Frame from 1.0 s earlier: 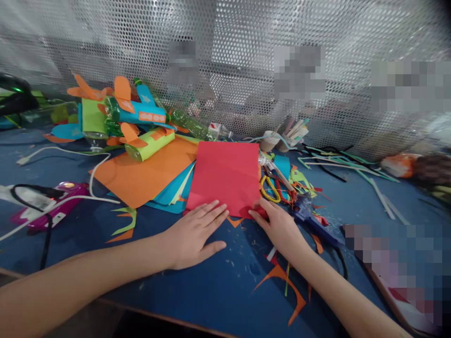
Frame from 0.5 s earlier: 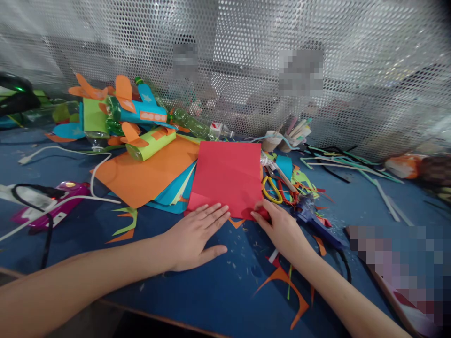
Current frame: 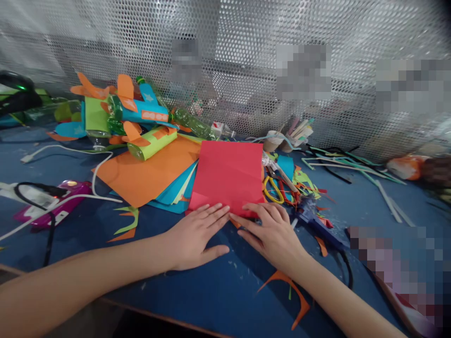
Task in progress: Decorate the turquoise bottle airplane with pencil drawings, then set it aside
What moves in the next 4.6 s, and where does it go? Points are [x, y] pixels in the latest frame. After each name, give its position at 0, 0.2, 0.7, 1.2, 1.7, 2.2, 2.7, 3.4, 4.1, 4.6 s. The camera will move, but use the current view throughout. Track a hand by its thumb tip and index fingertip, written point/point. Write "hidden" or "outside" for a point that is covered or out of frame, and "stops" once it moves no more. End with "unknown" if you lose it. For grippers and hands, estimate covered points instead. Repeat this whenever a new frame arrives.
left hand: [229, 250]/[230, 216] [229, 249]/[231, 215] [227, 246]/[210, 219] [225, 238]/[199, 219] [226, 248]/[219, 211] [228, 241]/[201, 218] [223, 261]/[216, 215] [222, 251]/[202, 217] [207, 211]/[200, 198] [212, 209]/[220, 182]
right hand: [241, 228]/[232, 217] [242, 229]/[234, 218] [258, 222]/[258, 230] [267, 219]/[268, 231] [245, 227]/[234, 219] [265, 220]/[264, 231] [265, 218]/[266, 231] [264, 218]/[266, 232] [256, 215]/[252, 207] [256, 218]/[253, 212]

